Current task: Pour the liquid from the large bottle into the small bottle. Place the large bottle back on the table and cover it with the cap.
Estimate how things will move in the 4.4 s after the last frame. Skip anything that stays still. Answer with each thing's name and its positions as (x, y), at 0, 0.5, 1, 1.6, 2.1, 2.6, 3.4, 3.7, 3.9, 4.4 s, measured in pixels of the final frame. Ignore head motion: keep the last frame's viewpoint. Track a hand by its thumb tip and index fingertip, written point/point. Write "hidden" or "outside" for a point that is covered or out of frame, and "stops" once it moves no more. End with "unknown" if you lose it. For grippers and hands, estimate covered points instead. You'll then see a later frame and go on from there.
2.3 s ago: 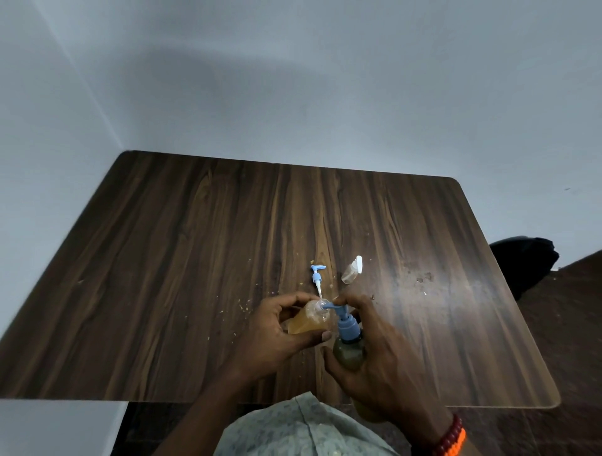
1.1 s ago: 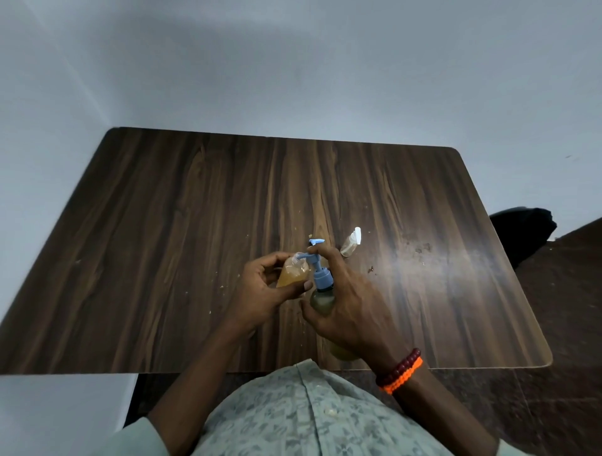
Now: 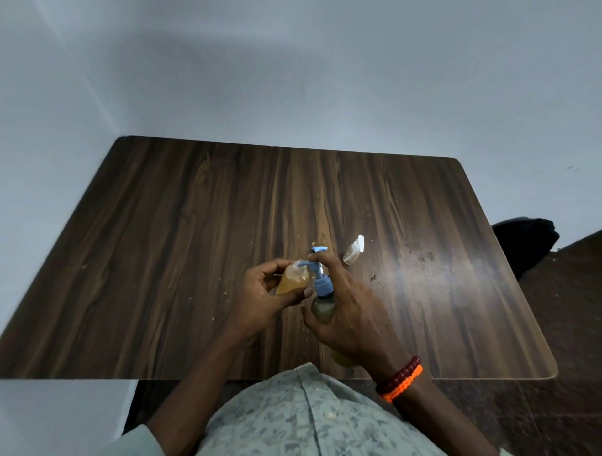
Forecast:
large green pump bottle: (325, 308) (325, 311) (325, 318) (327, 320) (315, 289) (274, 237) (268, 250) stops
small bottle of amber liquid: (293, 278) (290, 282) (291, 289) (292, 288) (273, 280) (241, 285) (251, 277) (261, 276) (268, 276) (277, 272)
left hand: (311, 293)/(301, 268) (307, 296)/(300, 271) (310, 303)/(302, 276) (310, 301)/(302, 275) (289, 293)/(279, 268) (257, 296)/(248, 274) (266, 288)/(257, 267) (274, 288)/(265, 264) (284, 290)/(274, 266) (293, 284)/(283, 259)
right hand: (302, 311)/(314, 260) (302, 312)/(313, 263) (302, 316)/(315, 270) (303, 316)/(321, 261) (286, 299)/(301, 268) (252, 249)/(265, 230) (249, 263)/(264, 233) (280, 266)/(305, 231) (312, 253)/(321, 246) (312, 244)/(311, 244)

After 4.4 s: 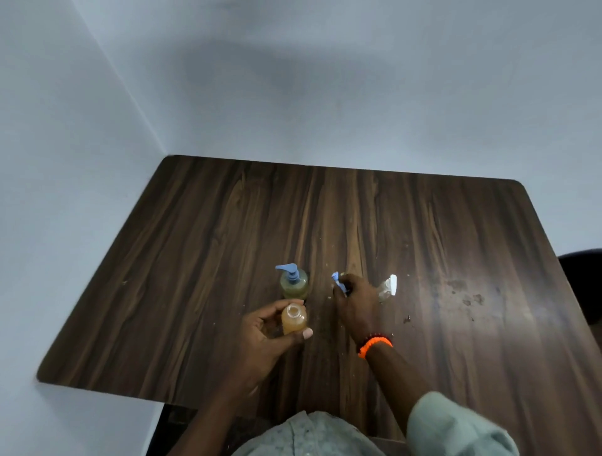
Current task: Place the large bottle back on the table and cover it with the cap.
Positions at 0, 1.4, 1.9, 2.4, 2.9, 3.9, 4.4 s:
small bottle of amber liquid: (294, 319) (328, 318) (333, 321) (337, 325) (342, 335) stops
small blue pump cap: (339, 283) (334, 296) (344, 301) (349, 312) (353, 318) (359, 323) (364, 311)
left hand: (310, 335)/(302, 304) (350, 331)/(345, 294) (353, 335)/(350, 301) (357, 341)/(352, 300) (362, 350)/(360, 314) (370, 351)/(361, 310) (370, 326)/(367, 308)
right hand: (338, 281)/(337, 281) (340, 307)/(340, 288) (341, 313)/(343, 292) (345, 315)/(347, 296) (338, 328)/(351, 305) (360, 323)/(348, 309) (360, 315)/(359, 297)

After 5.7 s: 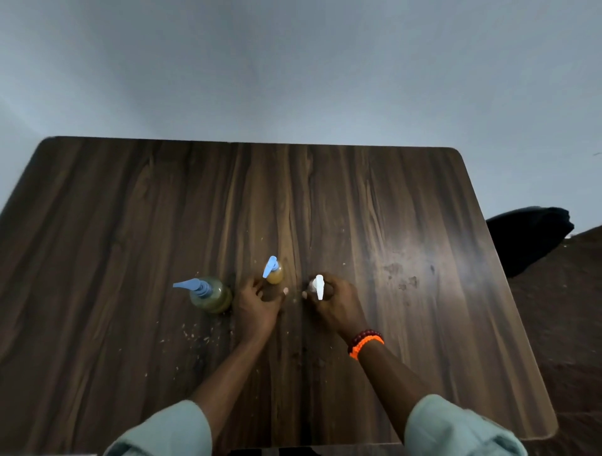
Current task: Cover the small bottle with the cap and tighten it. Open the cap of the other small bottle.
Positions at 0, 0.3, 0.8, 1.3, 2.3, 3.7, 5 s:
small clear bottle: (313, 290) (309, 343) (286, 376) (267, 366) (266, 393) (332, 314) (236, 352)
small white pump cap: (319, 287) (316, 301) (275, 338) (251, 321) (253, 335) (221, 322) (287, 325)
left hand: (289, 291)/(269, 274) (288, 310)/(291, 295) (295, 346)/(307, 336) (263, 324)/(280, 320) (262, 333)/(278, 328) (237, 325)/(245, 321) (245, 367)/(243, 323)
right hand: (310, 289)/(313, 288) (295, 331)/(289, 322) (267, 367)/(268, 347) (256, 369)/(257, 333) (265, 370)/(255, 351) (325, 323)/(331, 303) (233, 361)/(241, 340)

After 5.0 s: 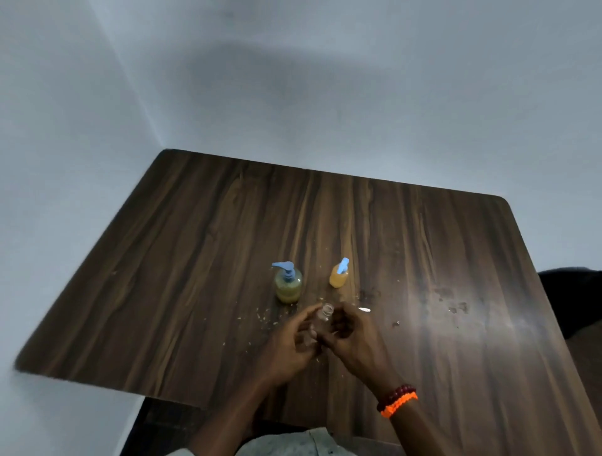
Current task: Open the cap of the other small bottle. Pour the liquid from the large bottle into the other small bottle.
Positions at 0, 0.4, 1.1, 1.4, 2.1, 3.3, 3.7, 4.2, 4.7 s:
large green pump bottle: (288, 285) (288, 285) (289, 283) (319, 343) (333, 366) (328, 370) (327, 369) (327, 369) (318, 367)
small clear bottle: (320, 322) (247, 317) (238, 309) (277, 314) (300, 320) (294, 324) (295, 323) (295, 327) (289, 324)
left hand: (324, 338)/(322, 305) (256, 330)/(251, 310) (247, 322)/(245, 303) (280, 327)/(285, 307) (310, 335)/(314, 307) (308, 336)/(312, 310) (309, 335)/(312, 308) (308, 338)/(311, 311) (303, 337)/(303, 312)
right hand: (315, 331)/(323, 315) (282, 305)/(305, 265) (273, 299)/(291, 268) (294, 343)/(347, 283) (307, 360)/(332, 300) (303, 362)/(326, 312) (302, 361)/(326, 310) (301, 362)/(327, 313) (293, 357)/(318, 307)

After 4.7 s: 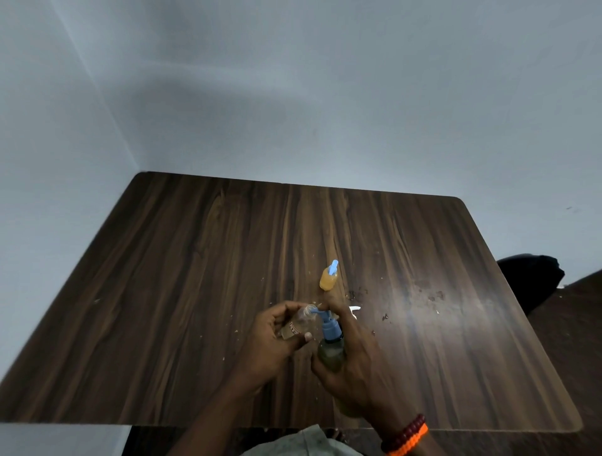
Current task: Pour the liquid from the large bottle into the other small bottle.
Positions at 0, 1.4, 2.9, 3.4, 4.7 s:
large green pump bottle: (332, 355) (315, 343) (316, 349) (315, 349) (320, 351)
small clear bottle: (296, 323) (284, 316) stops
left hand: (311, 333)/(309, 310) (296, 327)/(292, 303) (295, 330)/(291, 306) (296, 328)/(291, 304) (299, 331)/(296, 307)
right hand: (307, 350)/(324, 302) (293, 340)/(305, 295) (291, 345)/(307, 294) (290, 346)/(304, 293) (298, 348)/(310, 299)

